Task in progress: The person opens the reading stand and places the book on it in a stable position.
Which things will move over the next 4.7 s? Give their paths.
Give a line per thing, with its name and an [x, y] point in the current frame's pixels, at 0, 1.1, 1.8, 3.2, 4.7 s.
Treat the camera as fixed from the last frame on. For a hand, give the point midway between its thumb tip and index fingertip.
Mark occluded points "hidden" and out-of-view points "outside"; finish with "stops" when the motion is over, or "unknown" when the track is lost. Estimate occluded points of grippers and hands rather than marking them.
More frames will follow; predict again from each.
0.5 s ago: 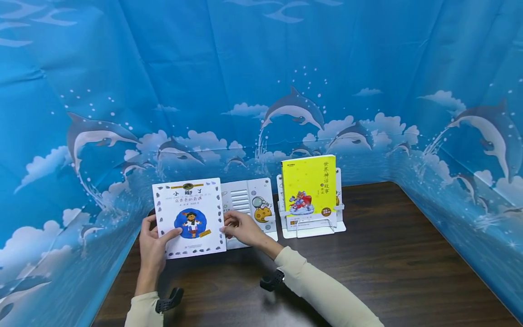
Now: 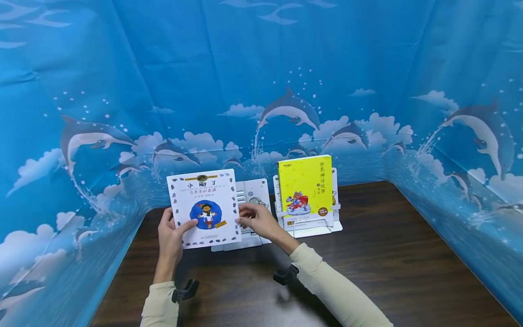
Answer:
white picture book with blue circle on cover: [204, 209] [233, 191] [233, 194] [236, 205] hidden
left hand: [183, 212] [204, 193] [207, 197] [206, 207] unknown
right hand: [229, 216] [254, 195] [255, 194] [257, 202] unknown

